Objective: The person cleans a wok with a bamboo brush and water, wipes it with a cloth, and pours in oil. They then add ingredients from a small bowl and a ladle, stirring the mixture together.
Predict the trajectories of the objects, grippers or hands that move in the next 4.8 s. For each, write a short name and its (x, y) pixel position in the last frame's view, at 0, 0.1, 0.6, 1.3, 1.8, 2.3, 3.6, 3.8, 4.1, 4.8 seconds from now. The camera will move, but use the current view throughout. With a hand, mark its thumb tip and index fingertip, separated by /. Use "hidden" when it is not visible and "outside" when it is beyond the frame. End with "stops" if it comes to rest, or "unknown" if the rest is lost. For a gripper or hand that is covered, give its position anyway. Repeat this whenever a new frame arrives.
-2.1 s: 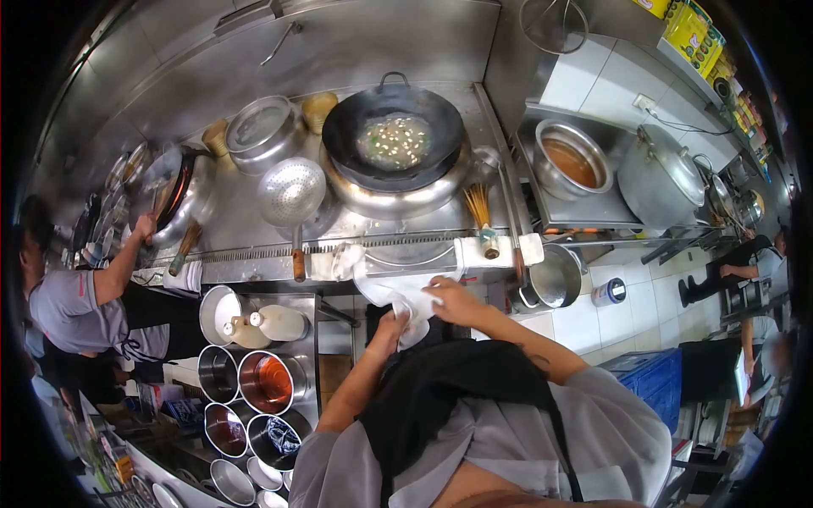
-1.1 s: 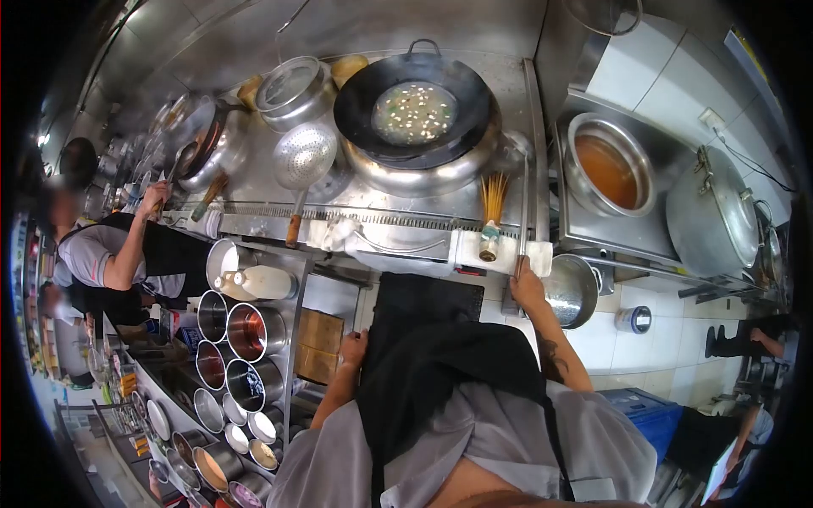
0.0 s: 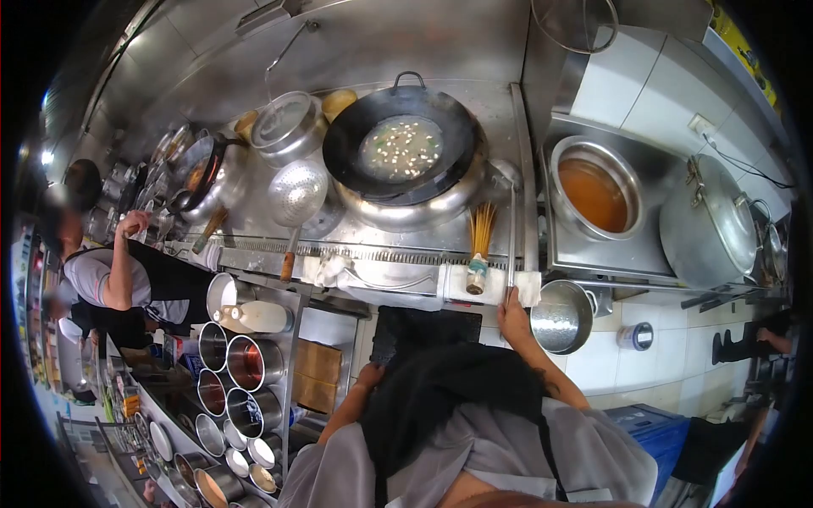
left hand: (385, 365)/(379, 366) (383, 365)/(378, 367) (383, 358)/(381, 361) (391, 349)/(385, 349) (386, 347)/(381, 348) (387, 345)/(382, 348) (386, 346)/(381, 347) (385, 350)/(380, 351) stops

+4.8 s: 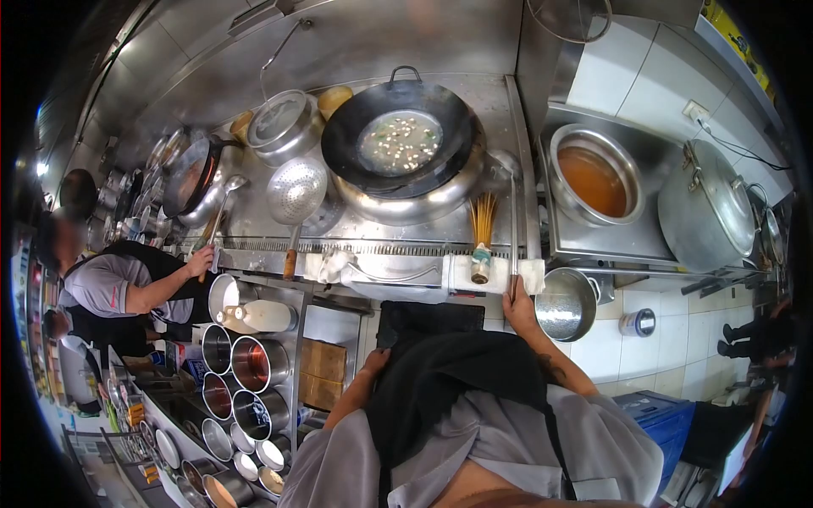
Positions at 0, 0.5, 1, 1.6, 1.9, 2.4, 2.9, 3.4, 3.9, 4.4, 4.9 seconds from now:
left hand: (391, 350)/(386, 350) (387, 349)/(383, 350) (402, 337)/(399, 331) (394, 332)/(408, 320) (336, 287)/(354, 276) (394, 292)/(410, 289) (422, 309)/(429, 305) (400, 314)/(407, 307) (375, 268)/(393, 260) (395, 294)/(414, 296) (362, 265)/(386, 249)
right hand: (506, 295)/(521, 275) (506, 294)/(521, 275) (509, 295)/(521, 280) (345, 307)/(354, 309) (342, 304)/(349, 312) (363, 328)/(361, 322) (340, 291)/(332, 274) (341, 310)/(362, 308) (359, 335)/(365, 330) (360, 334)/(370, 322) (383, 276)/(377, 253)

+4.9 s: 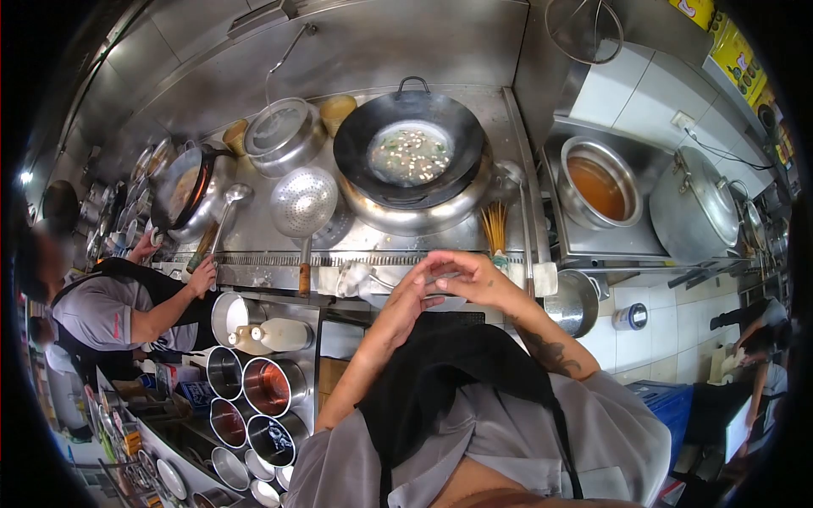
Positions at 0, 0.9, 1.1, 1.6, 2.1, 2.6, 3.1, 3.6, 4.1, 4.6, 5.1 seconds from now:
left hand: (419, 274)/(436, 258) (432, 292)/(440, 291) (429, 286)/(443, 289) (445, 282)/(451, 290) (446, 281)/(458, 279) (428, 280)/(438, 295) (450, 283)/(467, 285) (450, 288)/(460, 293) (446, 286)/(459, 287) (445, 286)/(435, 262) (387, 354)/(376, 348)
right hand: (440, 285)/(428, 262) (403, 334)/(386, 303) (403, 329)/(389, 296) (414, 317)/(404, 290) (418, 322)/(406, 291) (411, 333)/(397, 291) (428, 318)/(413, 297) (427, 322)/(411, 295) (423, 320)/(408, 295) (447, 310)/(437, 272) (519, 291)/(528, 274)

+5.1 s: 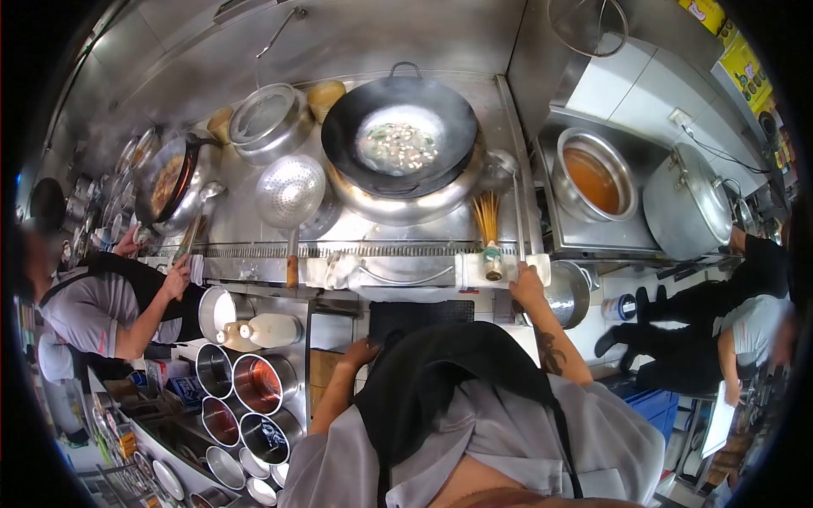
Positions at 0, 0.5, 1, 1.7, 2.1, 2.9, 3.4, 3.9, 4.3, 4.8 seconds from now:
long-handled steel ladle: (520, 215) (520, 215) (508, 176) (477, 176) (468, 183) (463, 146) (418, 166) (434, 174) (424, 164) (425, 146)
left hand: (378, 347)/(366, 341) (357, 372)/(356, 375) (349, 374)/(349, 376) (376, 363)/(376, 361) (359, 350)/(360, 352) (359, 354)/(359, 356) (359, 356)/(360, 359) (360, 353)/(360, 357) (359, 358)/(360, 362) (359, 361)/(361, 365)
right hand: (512, 283)/(521, 266) (521, 261)/(525, 258) (506, 229)/(506, 218) (487, 232)/(487, 224) (476, 237)/(478, 229) (470, 183)/(471, 181) (442, 189)/(442, 190) (453, 204)/(456, 206) (432, 195)/(431, 196) (426, 169)/(429, 172)

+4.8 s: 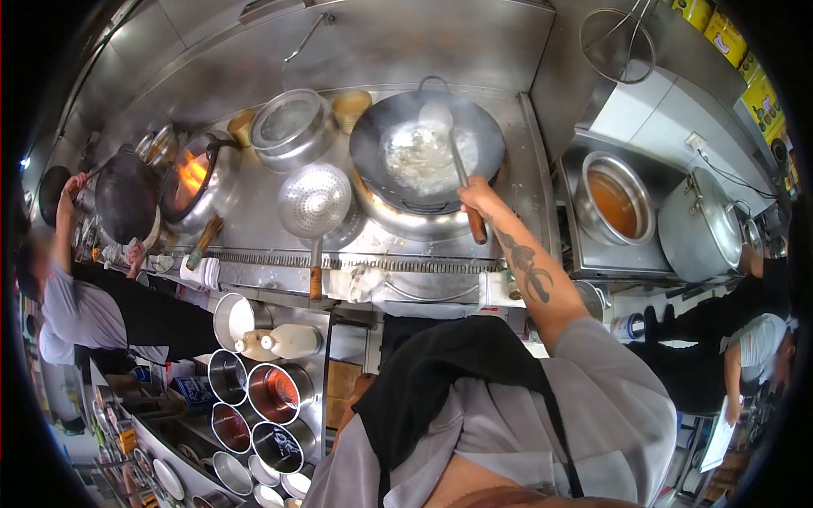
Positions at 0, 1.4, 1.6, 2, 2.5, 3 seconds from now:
long-handled steel ladle: (457, 165) (477, 184) (482, 171) (480, 151) (469, 174) (468, 184)
left hand: (376, 374)/(377, 377) (375, 374)/(376, 378) (375, 373)/(377, 378) (374, 378)/(375, 382) (369, 365)/(366, 362) (323, 284)/(313, 273)
right hand: (458, 188)/(459, 191) (488, 218)/(485, 216) (492, 205)/(489, 201) (484, 179)/(489, 170) (483, 200)/(481, 202) (486, 216)/(482, 214)

